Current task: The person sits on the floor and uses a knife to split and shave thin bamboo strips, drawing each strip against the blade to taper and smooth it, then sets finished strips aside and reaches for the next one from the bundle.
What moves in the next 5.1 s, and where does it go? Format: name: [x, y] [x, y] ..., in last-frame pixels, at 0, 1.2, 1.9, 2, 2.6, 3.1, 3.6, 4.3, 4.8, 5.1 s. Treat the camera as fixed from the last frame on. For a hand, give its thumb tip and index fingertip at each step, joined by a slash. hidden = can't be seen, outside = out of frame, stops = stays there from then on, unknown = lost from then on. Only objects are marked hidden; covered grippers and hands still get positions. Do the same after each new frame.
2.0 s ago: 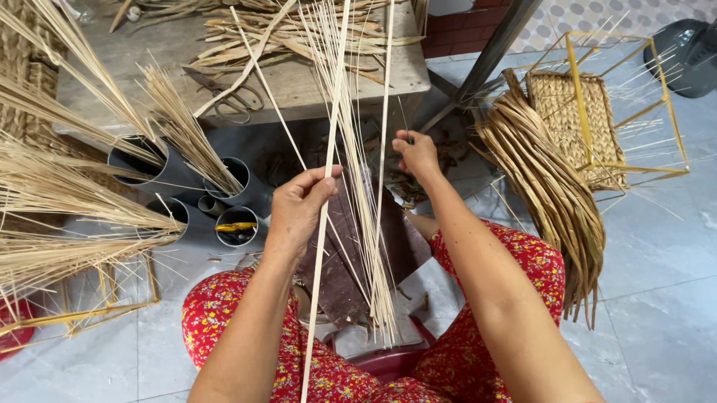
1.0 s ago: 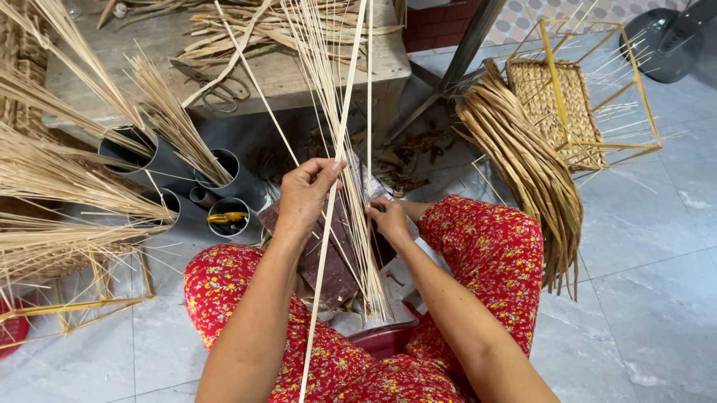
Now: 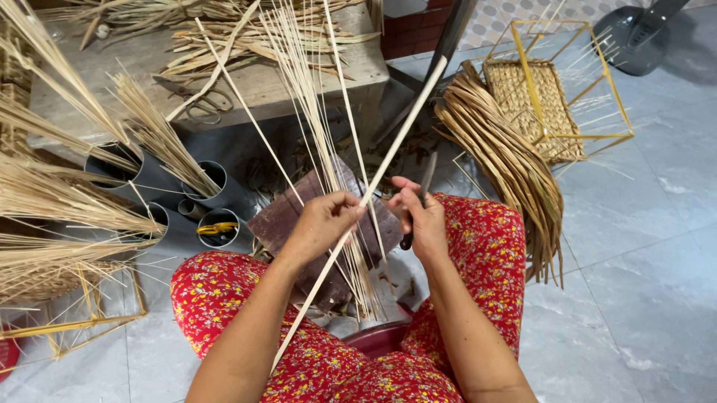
black-handled knife: [420, 199] [536, 224] [432, 290] [452, 284] [421, 316] [434, 337] [425, 370] [433, 381] stops
long thin bamboo strip: [358, 213] [174, 285] [138, 339] [158, 343] [356, 335] [298, 396] [286, 394] [285, 389] [281, 386] [280, 383]
left hand: [361, 210]/[361, 211] [167, 320]/[179, 312] [50, 381]/[46, 362] [99, 371]/[100, 356] [382, 341]/[378, 295] [371, 342]/[381, 315] [375, 353]/[378, 338] [383, 361]/[381, 345] stops
right hand: [406, 189]/[397, 181] [536, 201]/[517, 187] [396, 297]/[387, 288] [421, 289]/[410, 277] [384, 314]/[380, 316] [437, 337]/[405, 296] [436, 366]/[395, 330] [443, 365]/[399, 341] stops

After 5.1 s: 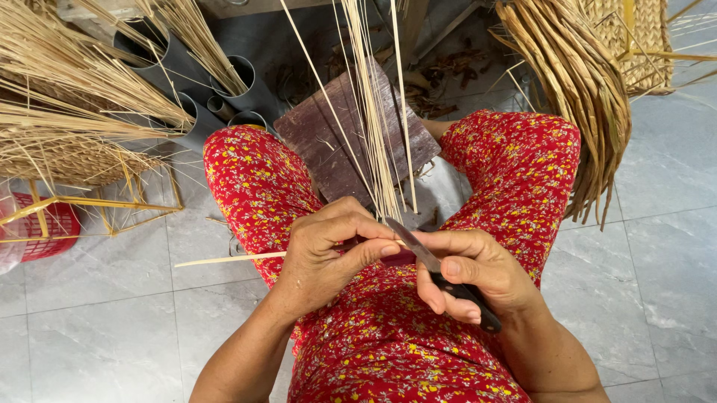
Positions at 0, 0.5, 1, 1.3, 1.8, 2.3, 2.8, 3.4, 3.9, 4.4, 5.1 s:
black-handled knife: [440, 274] [440, 275] [442, 275] [442, 275] [440, 275] [440, 275] [439, 275] [437, 275] [435, 277] [431, 273] [436, 259]
long thin bamboo strip: [291, 253] [292, 252] [293, 252] [293, 251] [292, 249] [292, 249] [293, 249] [290, 253] [284, 256] [277, 259] [289, 257]
right hand: [453, 259]/[414, 237] [454, 262]/[415, 242] [456, 261]/[417, 239] [457, 261]/[418, 239] [454, 261]/[414, 241] [453, 262]/[411, 243] [451, 263]/[417, 245] [445, 260]/[417, 246] [441, 261]/[413, 247] [436, 256]/[409, 246] [446, 245]/[418, 229]

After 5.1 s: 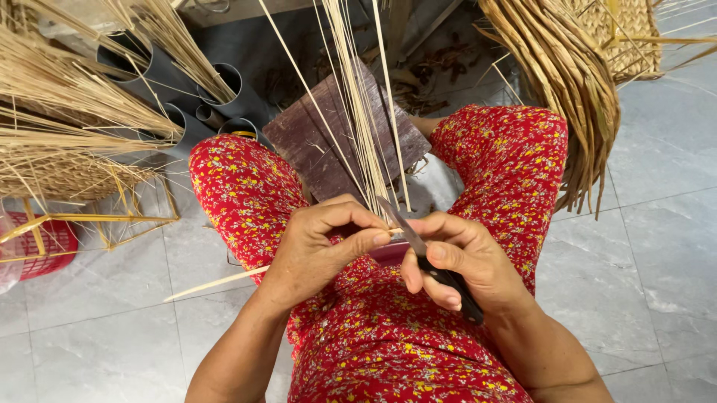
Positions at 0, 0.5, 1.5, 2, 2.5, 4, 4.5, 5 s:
black-handled knife: [428, 259] [420, 262] [417, 265] [416, 264] [415, 264] [412, 245] [402, 240] [427, 216]
long thin bamboo strip: [280, 265] [301, 281] [361, 239] [361, 238] [363, 238] [379, 224] [383, 212] [390, 202]
left hand: [384, 238]/[386, 230] [383, 225]/[379, 216] [384, 227]/[379, 218] [384, 224]/[378, 217] [383, 224]/[377, 217] [380, 235]/[385, 220] [375, 227]/[379, 218] [366, 229]/[373, 226]
right hand: [437, 244]/[409, 229] [430, 243]/[398, 213] [430, 247]/[401, 211] [429, 246]/[401, 210] [427, 247]/[398, 211] [415, 220]/[398, 209] [402, 219]/[393, 215] [437, 195]/[422, 184]

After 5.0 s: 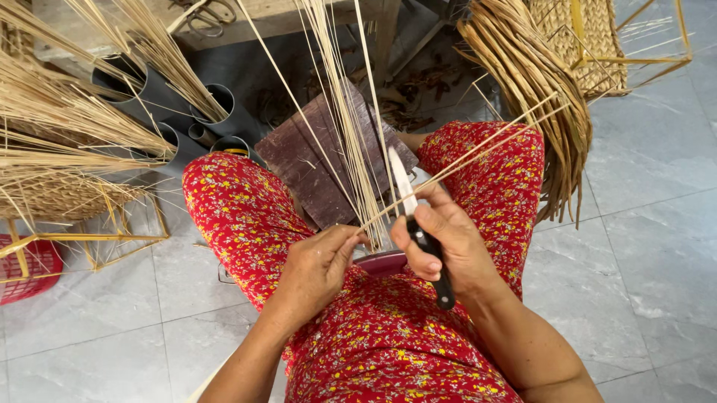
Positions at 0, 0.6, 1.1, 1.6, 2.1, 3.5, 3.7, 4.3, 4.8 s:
black-handled knife: [417, 226] [410, 230] [396, 239] [387, 217] [353, 249] [379, 197] [385, 193] [405, 158] [447, 168]
long thin bamboo strip: [381, 214] [385, 213] [386, 198] [373, 150] [360, 163] [338, 110] [344, 110] [318, 88] [248, 74]
left hand: [359, 240]/[365, 237] [363, 239]/[368, 241] [362, 234]/[365, 241] [378, 149]/[377, 139] [334, 49]/[327, 33] [338, 108]/[341, 103] [345, 110]/[345, 101] [327, 87]/[327, 77] [276, 78]/[275, 74]
right hand: [426, 206]/[411, 195] [413, 206]/[408, 201] [387, 210]/[382, 213] [370, 180]/[359, 173] [340, 235]/[343, 236] [362, 183]/[354, 182] [362, 171]/[364, 177] [386, 136]/[387, 134] [427, 168]/[425, 169]

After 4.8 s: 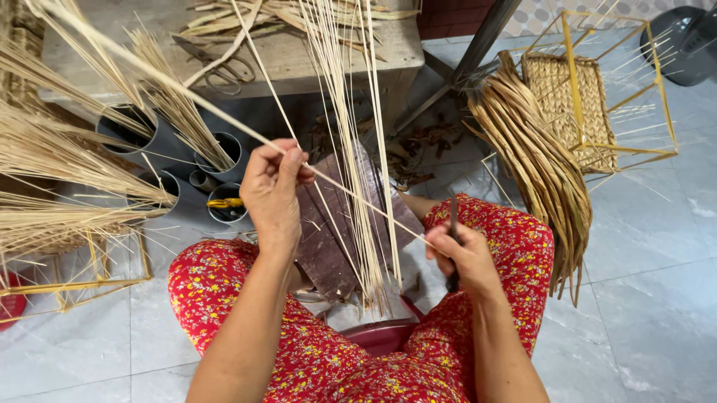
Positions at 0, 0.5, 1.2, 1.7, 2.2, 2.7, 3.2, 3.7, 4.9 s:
black-handled knife: [454, 243] [468, 254] [441, 319] [428, 342] [425, 347] [426, 349] [422, 352] stops
long thin bamboo strip: [263, 140] [260, 321] [299, 366] [299, 384] [373, 315] [377, 314] stops
left hand: [293, 151]/[291, 146] [386, 312]/[390, 292] [389, 293]/[397, 278] [386, 304]/[392, 288] [390, 307]/[393, 290] [390, 307]/[393, 292] [391, 311]/[393, 296] [391, 313]/[392, 300] [389, 312]/[389, 302]
right hand: [434, 241]/[431, 241] [447, 256]/[443, 252] [449, 306]/[424, 257] [437, 329]/[412, 275] [436, 332]/[411, 279] [436, 335]/[413, 281] [431, 340]/[411, 289] stops

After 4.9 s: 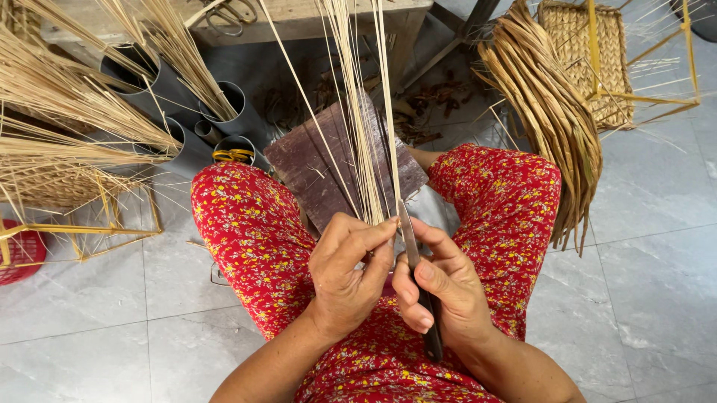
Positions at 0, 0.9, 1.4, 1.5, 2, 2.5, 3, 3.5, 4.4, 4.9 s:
black-handled knife: [419, 278] [417, 267] [424, 264] [436, 258] [425, 255] [402, 256] [402, 253] [409, 250] [411, 236] [396, 248]
long thin bamboo strip: [381, 235] [383, 237] [374, 240] [377, 241] [377, 231] [376, 229] [388, 221] [392, 222] [394, 208] [398, 198]
left hand: [390, 237]/[390, 223] [394, 234]/[392, 222] [388, 240]/[390, 224] [387, 244]/[390, 230] [378, 237]/[387, 229] [377, 233]/[383, 227] [380, 231]/[381, 225] [377, 239]/[379, 228] [376, 237]/[378, 237] [362, 215]/[360, 208]
right hand: [427, 266]/[409, 222] [428, 250]/[411, 213] [436, 244]/[418, 210] [442, 242]/[424, 208] [425, 236]/[409, 207] [410, 231]/[396, 209] [405, 230]/[389, 213] [413, 227]/[399, 210] [415, 213]/[401, 207] [394, 222]/[385, 217]

